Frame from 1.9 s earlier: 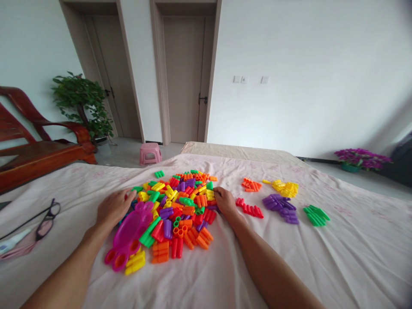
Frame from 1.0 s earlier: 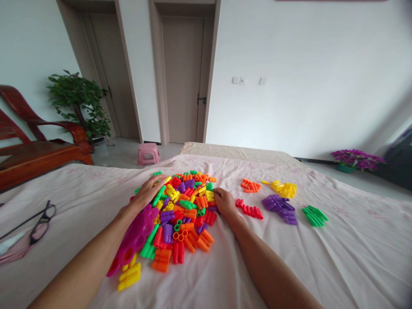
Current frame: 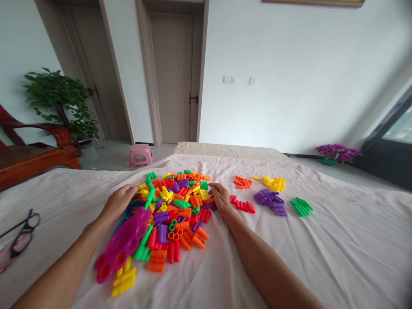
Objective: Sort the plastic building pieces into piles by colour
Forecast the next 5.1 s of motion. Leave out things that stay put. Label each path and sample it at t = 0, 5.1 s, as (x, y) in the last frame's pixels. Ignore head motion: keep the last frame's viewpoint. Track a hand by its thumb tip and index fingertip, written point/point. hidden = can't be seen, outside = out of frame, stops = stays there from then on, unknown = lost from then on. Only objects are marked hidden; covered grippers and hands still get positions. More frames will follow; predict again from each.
blue plastic piece: (127, 215) (135, 206)
left hand: (137, 189)/(140, 188) (132, 201)/(134, 197)
right hand: (213, 189)/(208, 186) (247, 197)/(245, 196)

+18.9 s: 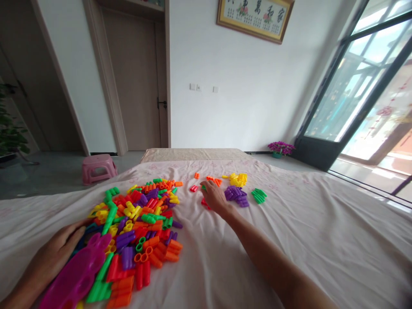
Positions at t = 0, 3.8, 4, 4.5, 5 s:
right hand: (203, 189)/(202, 186) (186, 227)/(184, 212) (183, 232)/(180, 222) (175, 234)/(174, 225) (181, 227)/(178, 224)

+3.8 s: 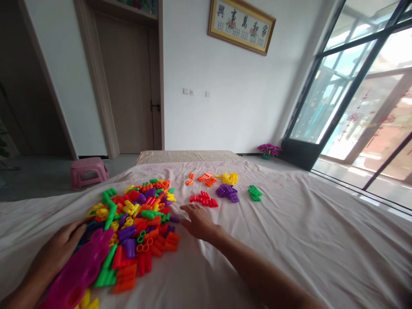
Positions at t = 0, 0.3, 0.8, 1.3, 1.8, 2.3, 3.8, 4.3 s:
right hand: (183, 220)/(181, 208) (181, 225)/(177, 217) (173, 227)/(172, 219) (178, 221)/(175, 218) (178, 220)/(177, 215) (176, 221)/(175, 217) (230, 174)/(225, 181) (228, 171)/(226, 175)

